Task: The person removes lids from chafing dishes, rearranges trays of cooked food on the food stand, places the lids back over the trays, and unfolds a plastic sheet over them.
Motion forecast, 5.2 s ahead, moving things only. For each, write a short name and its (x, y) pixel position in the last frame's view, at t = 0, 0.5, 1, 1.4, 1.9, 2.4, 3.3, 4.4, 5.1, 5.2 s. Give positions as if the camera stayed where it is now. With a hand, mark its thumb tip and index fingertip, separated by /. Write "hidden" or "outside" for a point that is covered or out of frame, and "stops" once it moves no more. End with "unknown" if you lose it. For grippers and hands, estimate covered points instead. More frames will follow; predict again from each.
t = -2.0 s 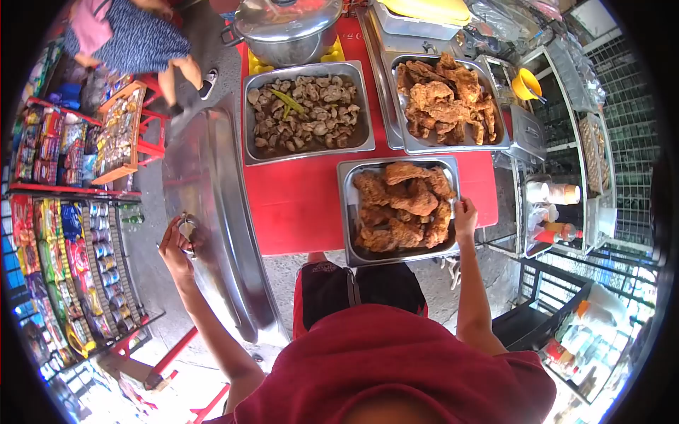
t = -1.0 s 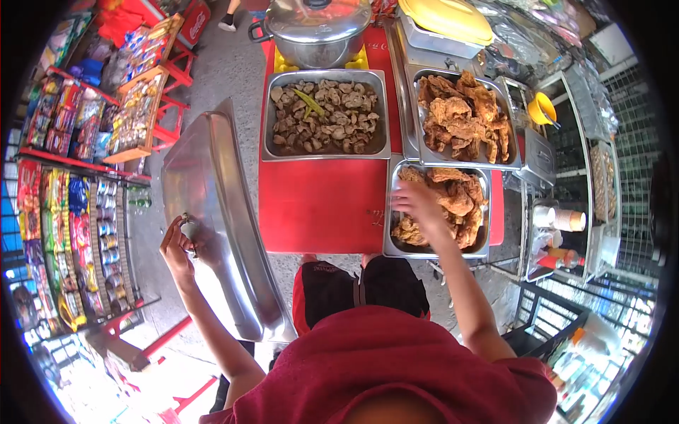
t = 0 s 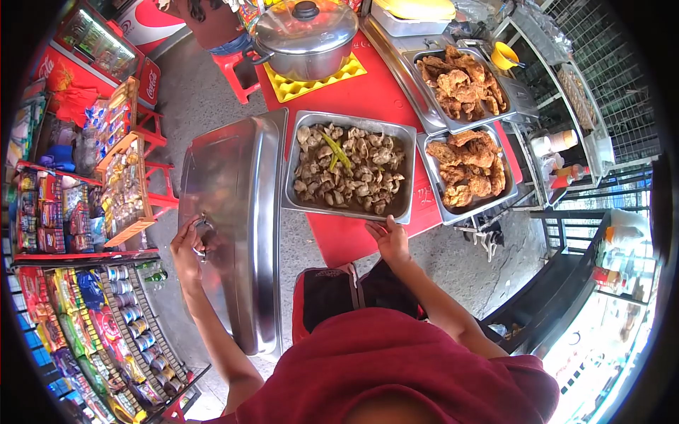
large steel chafing dish lid: (239, 243) (242, 237) (245, 238) (244, 233) (246, 233) (251, 223) (321, 207) hidden hidden hidden
steel tray of stewed meat with green chilies: (350, 166) (352, 149) (351, 137) (359, 157) (362, 177) (375, 213) (428, 277) (499, 219) (498, 201) (496, 201)
right hand: (391, 215)/(383, 217) (398, 185)/(389, 186) (402, 168)/(408, 161) (391, 210)/(395, 207) (394, 215)/(394, 215) (403, 262)/(405, 259) (437, 327)/(437, 314) (479, 248)/(481, 249) (476, 221)/(478, 222) (474, 222)/(476, 222)

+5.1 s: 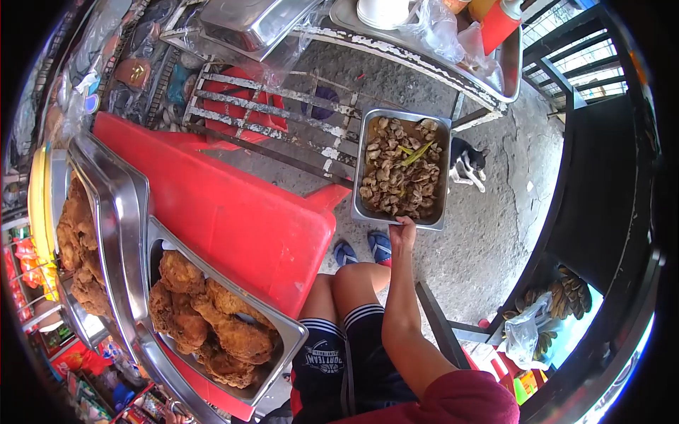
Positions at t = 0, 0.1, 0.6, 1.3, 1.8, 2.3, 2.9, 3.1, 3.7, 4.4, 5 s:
steel tray of fried chicken drumsticks: (217, 318) (217, 318) (217, 318) (213, 322) (231, 363) (186, 359) (156, 335) (154, 334) (149, 339) (148, 343) (146, 344)
steel tray of stewed meat with green chilies: (402, 167) (403, 167) (406, 181) stops
right hand: (398, 218)/(402, 215) (397, 217)/(401, 214) (405, 218)/(405, 218) (243, 314)/(235, 280) (247, 365)/(238, 348) (181, 355)/(178, 345) (148, 326)/(146, 317) (147, 323)/(144, 314) (141, 328)/(135, 316) (142, 331)/(137, 321) (164, 363)/(156, 353)

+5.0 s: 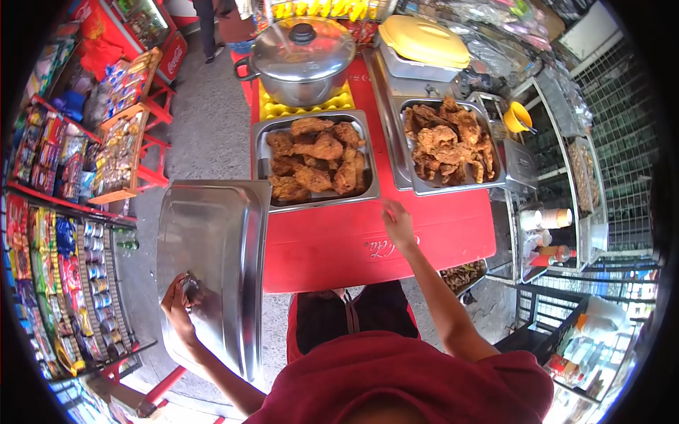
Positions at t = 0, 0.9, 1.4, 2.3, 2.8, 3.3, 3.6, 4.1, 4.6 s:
large steel chafing dish lid: (212, 278) (278, 314) (266, 339) (203, 351) (211, 345) stops
steel tray of flat fried chicken pieces: (450, 144) (443, 144) (454, 182) (333, 257) (329, 251) (320, 254) stops
left hand: (179, 284)/(183, 275) (241, 340)/(240, 327) (234, 362)/(229, 349) (170, 361)/(171, 351) (180, 355)/(180, 345) (184, 352)/(186, 342) stops
right hand: (389, 207)/(389, 196) (493, 177)/(491, 175) (506, 227)/(501, 215) (383, 294)/(383, 293) (379, 285)/(380, 280) (370, 290)/(371, 286) stops

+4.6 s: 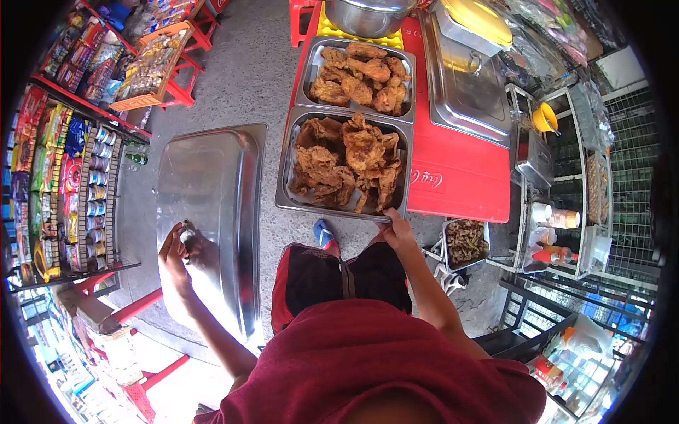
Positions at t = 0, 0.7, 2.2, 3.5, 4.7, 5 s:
large steel chafing dish lid: (210, 231) (211, 232) (247, 179) (365, 114) (360, 120) (360, 120)
left hand: (175, 233)/(181, 224) (175, 235)/(180, 226) (213, 159)/(218, 153) (374, 85)/(370, 83) (415, 309)/(417, 310) (393, 322)/(396, 323)
right hand: (386, 210)/(386, 208) (428, 144)/(421, 148) (419, 119)/(412, 124) (431, 161)/(427, 150) (407, 345)/(408, 336) (389, 357)/(377, 352)

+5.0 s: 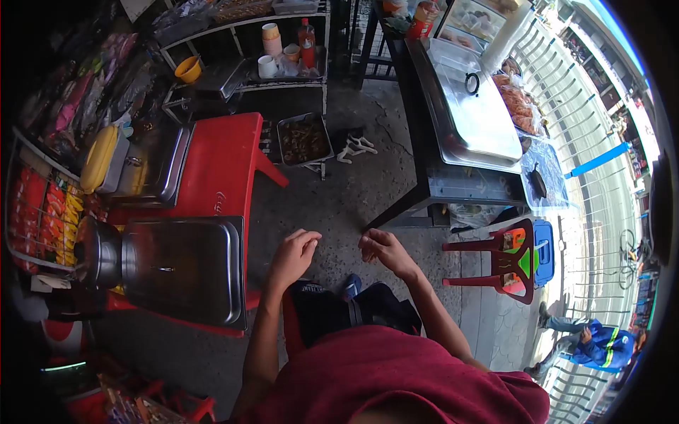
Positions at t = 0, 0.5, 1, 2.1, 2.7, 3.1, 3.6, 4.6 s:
steel tray of stewed meat with green chilies: (304, 140) (304, 140) (304, 140) (302, 140) (313, 114) (287, 100) (229, 157) (229, 172)
left hand: (315, 241)/(319, 236) (284, 211)/(289, 207) (285, 146)/(289, 143) (304, 170)/(303, 171) (306, 148)/(306, 148) (272, 137)/(273, 139) (215, 196)/(211, 201) (205, 206)/(197, 210)
right hand: (364, 236)/(363, 248) (356, 180)/(358, 192) (329, 123)/(325, 129) (308, 115)/(303, 114) (328, 81)/(324, 80) (306, 58)/(301, 58) (237, 108)/(234, 107) (222, 75)/(215, 75)

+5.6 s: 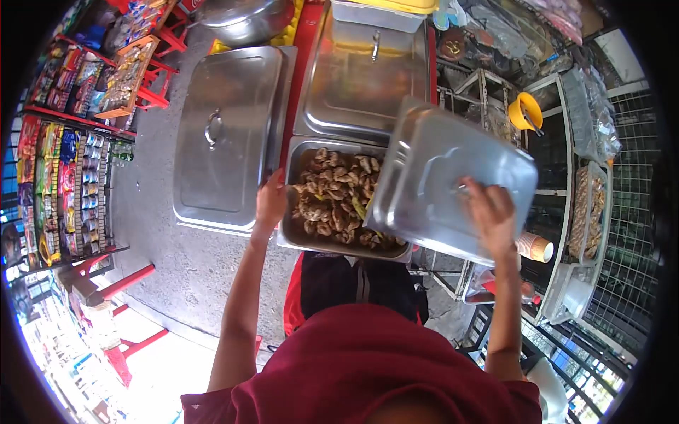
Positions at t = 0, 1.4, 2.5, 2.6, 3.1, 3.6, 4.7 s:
small steel lid with handle: (451, 182) (342, 202) stops
left hand: (283, 186)/(280, 172) (289, 185)/(287, 180) (256, 219)/(258, 204) (247, 234)/(250, 219) (194, 303)/(195, 285) (210, 319)/(212, 303) (190, 292)/(189, 278)
right hand: (474, 199)/(470, 180) (346, 203)/(337, 193) outside outside unknown

